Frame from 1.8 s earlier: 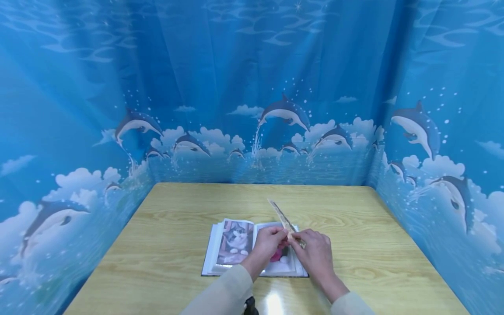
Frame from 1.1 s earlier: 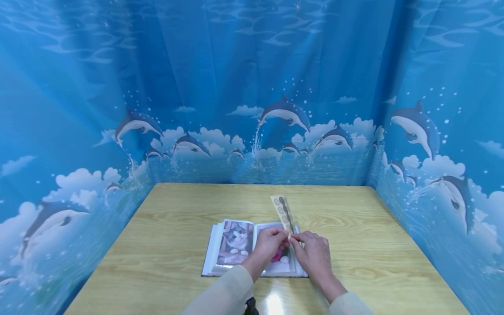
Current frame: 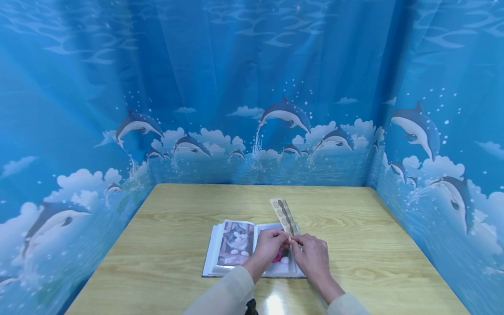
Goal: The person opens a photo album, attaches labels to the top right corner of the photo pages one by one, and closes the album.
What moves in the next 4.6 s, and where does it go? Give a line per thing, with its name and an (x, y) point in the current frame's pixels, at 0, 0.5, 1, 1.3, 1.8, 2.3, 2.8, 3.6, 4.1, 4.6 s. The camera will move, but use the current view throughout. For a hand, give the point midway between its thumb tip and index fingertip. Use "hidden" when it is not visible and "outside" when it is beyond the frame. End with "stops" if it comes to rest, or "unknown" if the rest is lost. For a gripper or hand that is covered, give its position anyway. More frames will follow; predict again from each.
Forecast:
sheet of round stickers: (285, 218) (281, 218) (279, 218) (279, 218) (280, 219) (281, 217) (282, 222) (289, 224) stops
left hand: (289, 237) (289, 237) (287, 236) (287, 235) (288, 237) (288, 238) (280, 223) (273, 226) (284, 235) (285, 236)
right hand: (292, 240) (290, 239) (288, 241) (289, 241) (290, 242) (289, 242) (294, 242) (305, 242) (290, 236) (289, 236)

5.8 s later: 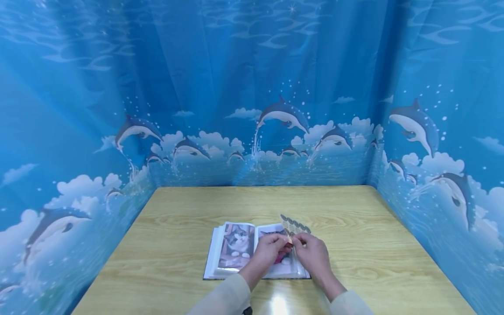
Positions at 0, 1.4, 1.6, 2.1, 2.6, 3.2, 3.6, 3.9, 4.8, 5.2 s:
sheet of round stickers: (295, 228) (302, 242) (309, 244) (319, 245) (324, 255) stops
round label sticker: hidden hidden hidden hidden hidden (304, 230) (291, 228) (285, 228) (270, 225) (262, 225)
left hand: (289, 242) (284, 239) (289, 241) (307, 253) (302, 246) (283, 243) (263, 245) (251, 250) (243, 254) (242, 256)
right hand: (292, 241) (310, 233) (318, 231) (322, 231) (318, 231) (305, 231) (294, 228) (288, 227) (272, 225) (265, 224)

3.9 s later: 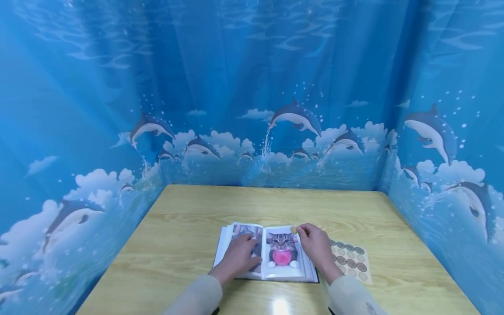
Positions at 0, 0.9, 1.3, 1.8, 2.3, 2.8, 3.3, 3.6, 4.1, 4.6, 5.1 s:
round label sticker: (294, 230) (279, 227) (270, 226) (265, 224) (261, 225) (259, 226) (258, 227) (256, 229) hidden hidden hidden
left hand: (259, 251) (251, 255) stops
right hand: (298, 230) (282, 227) (273, 225) (268, 223) (263, 223) (262, 223) (258, 227) (256, 230) (255, 233) (252, 236) (251, 238)

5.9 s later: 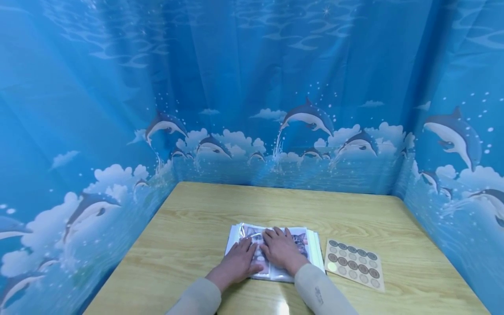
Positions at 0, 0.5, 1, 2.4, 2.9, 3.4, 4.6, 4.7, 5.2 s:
left hand: (259, 255) (258, 256) (259, 256) (258, 256) (258, 256) (258, 257) (251, 254) (251, 250) (259, 239)
right hand: (260, 239) (260, 238) (258, 238) (262, 240) (261, 238) (261, 239) (283, 238) (287, 238) (305, 240)

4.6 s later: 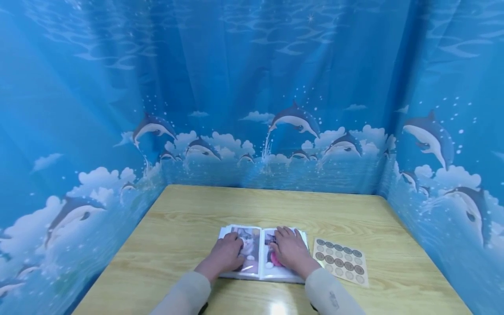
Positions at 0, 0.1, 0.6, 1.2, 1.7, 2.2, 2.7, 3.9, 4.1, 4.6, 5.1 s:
sheet of round stickers: (340, 262) (340, 262) (340, 262) (340, 262) (340, 262) (340, 262) (340, 262) (341, 258) (340, 255) (341, 247) (342, 236)
left hand: (241, 254) (241, 251) (248, 239) (269, 241) (298, 247) (318, 250) (316, 258) (316, 257) (317, 253) (319, 241) (319, 237)
right hand: (272, 238) (276, 238) (293, 239) (326, 240) (346, 250) (363, 258) (365, 265) (363, 264) (363, 261) (364, 256) (363, 248)

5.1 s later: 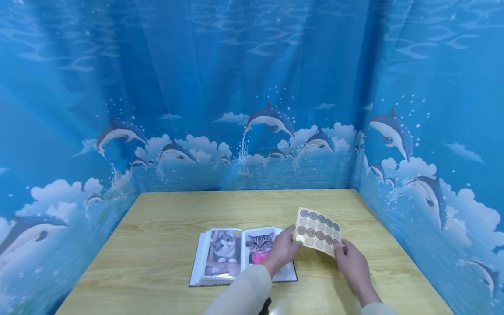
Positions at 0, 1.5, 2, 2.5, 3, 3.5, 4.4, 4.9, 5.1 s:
sheet of round stickers: (318, 232) (309, 235) (305, 232) (305, 231) (306, 231) (306, 233) (308, 233) (311, 235) (312, 236)
left hand: (298, 234) (303, 242) (303, 242) (304, 243) (304, 244) (304, 245) (303, 245) stops
right hand: (339, 241) (327, 239) (307, 243) (306, 244) (306, 244) (305, 245) (308, 246) (313, 246) (316, 246)

